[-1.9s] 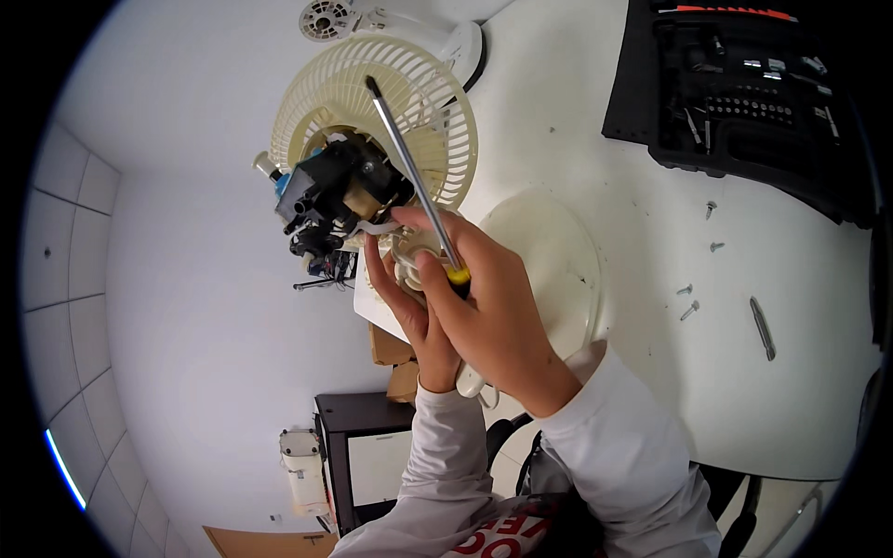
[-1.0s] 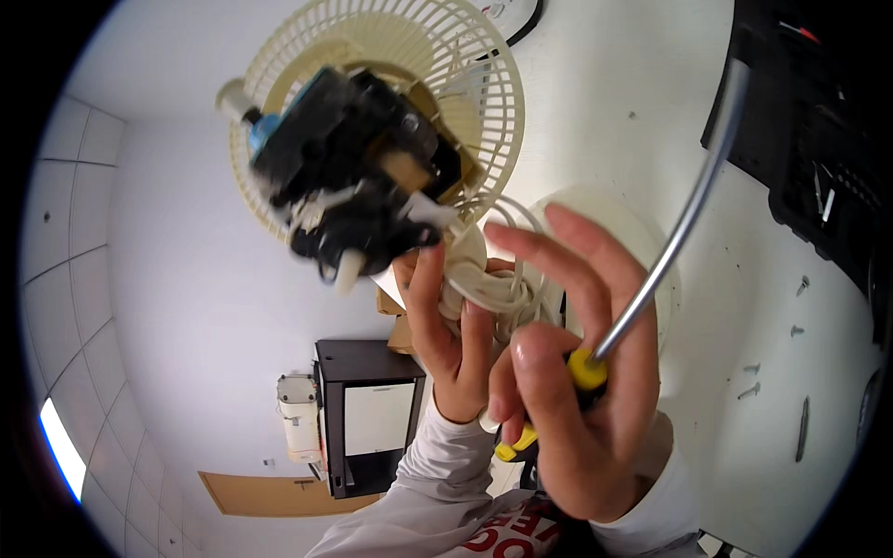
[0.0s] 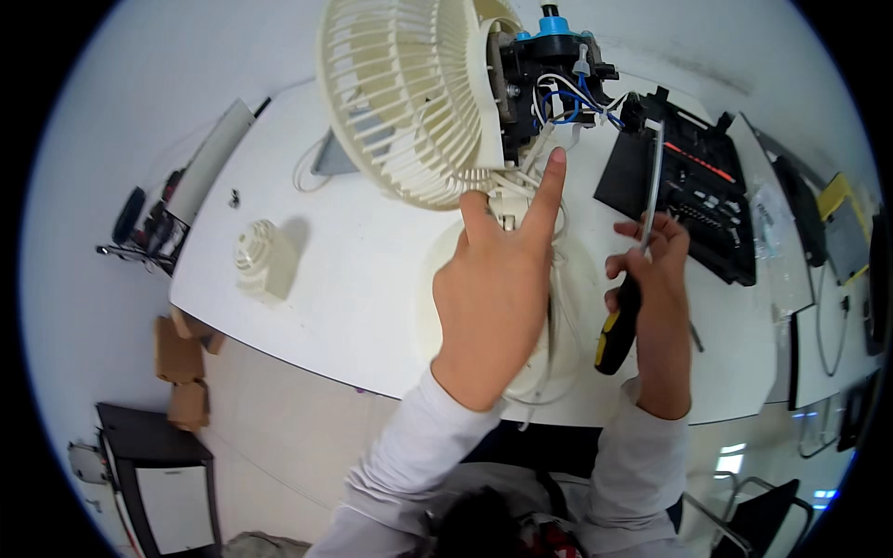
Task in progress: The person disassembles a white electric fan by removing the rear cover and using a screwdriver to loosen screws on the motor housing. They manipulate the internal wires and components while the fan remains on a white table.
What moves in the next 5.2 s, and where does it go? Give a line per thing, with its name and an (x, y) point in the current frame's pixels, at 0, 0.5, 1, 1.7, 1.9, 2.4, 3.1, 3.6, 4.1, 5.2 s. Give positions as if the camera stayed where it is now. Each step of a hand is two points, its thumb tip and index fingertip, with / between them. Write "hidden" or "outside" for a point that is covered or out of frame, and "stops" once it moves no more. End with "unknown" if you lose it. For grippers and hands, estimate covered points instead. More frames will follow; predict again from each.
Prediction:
white electric fan: (488, 160) (499, 166) (500, 164) (495, 168) (490, 171) (488, 168) (483, 171) (505, 156) (493, 166) (489, 125)
black and yellow screwdriver: (639, 265) (606, 272) (606, 287) (606, 287) (606, 287) (606, 287) (606, 287) (606, 287) (606, 287) (669, 290)
left hand: (528, 243)/(555, 165) (533, 233)/(558, 164) (537, 239)/(557, 162) (532, 227)/(558, 163) (530, 228)/(555, 167) (530, 231)/(556, 167) (529, 228)/(543, 161) (534, 235)/(536, 159) (530, 253)/(520, 166) (529, 154)/(525, 142)
right hand: (630, 250)/(640, 220) (599, 284)/(609, 255) (618, 271)/(626, 256) unknown

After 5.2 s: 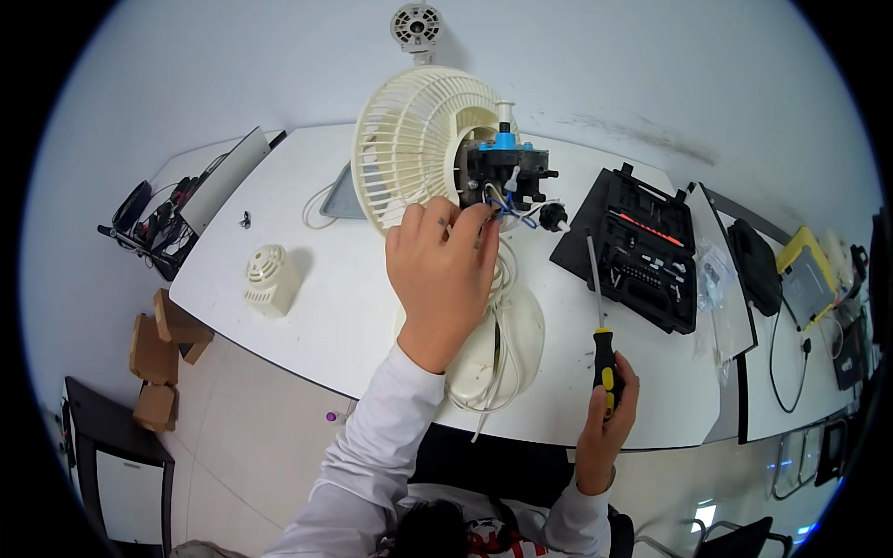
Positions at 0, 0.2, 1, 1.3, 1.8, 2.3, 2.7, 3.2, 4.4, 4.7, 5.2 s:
white electric fan: (463, 202) (460, 206) (466, 212) (466, 213) (462, 213) (462, 213) (461, 215) (462, 226) (426, 232) (417, 245) (421, 243)
black and yellow screwdriver: (603, 332) (607, 332) (575, 325) (562, 331) (556, 330) (618, 318) (748, 180) (617, 30) (549, 1) (526, 2) (516, 5)
left hand: (489, 224)/(485, 216) (478, 231)/(474, 227) (461, 229)/(441, 249) (456, 230)/(438, 248) (449, 234)/(435, 225) (456, 235)/(442, 256) (475, 268)/(448, 250) (488, 331)/(462, 288) (479, 302)/(451, 272) (484, 317)/(453, 279) (485, 318)/(454, 280)
right hand: (601, 387)/(617, 359) (606, 387)/(621, 361) (576, 391)/(602, 357) (566, 392)/(592, 359) (561, 395)/(588, 361) (643, 377)/(683, 349) (815, 129)/(782, 92) outside outside unknown

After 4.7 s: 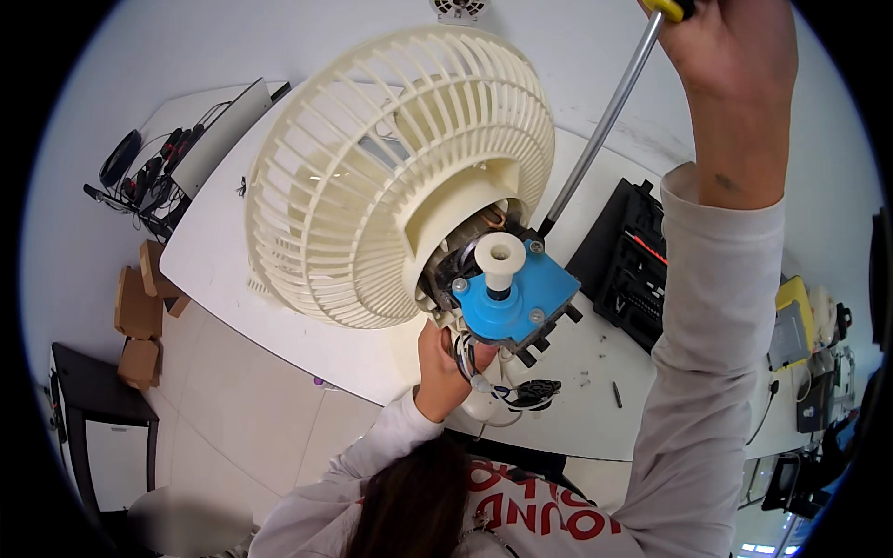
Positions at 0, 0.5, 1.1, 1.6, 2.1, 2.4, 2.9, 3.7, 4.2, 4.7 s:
white electric fan: (446, 258) (451, 255) (461, 253) (488, 232) (505, 235) stops
black and yellow screwdriver: (643, 49) (639, 55) (595, 54) (605, 61) (606, 78) (599, 80) (620, 81) (601, 79) stops
left hand: (506, 343)/(478, 297) (505, 341)/(479, 297) (509, 339)/(483, 292) (517, 306)/(506, 284) (527, 308)/(518, 288) (526, 311)/(519, 289) (524, 311)/(518, 288) (522, 311)/(514, 289) (525, 309)/(520, 285) (526, 309)/(521, 282)

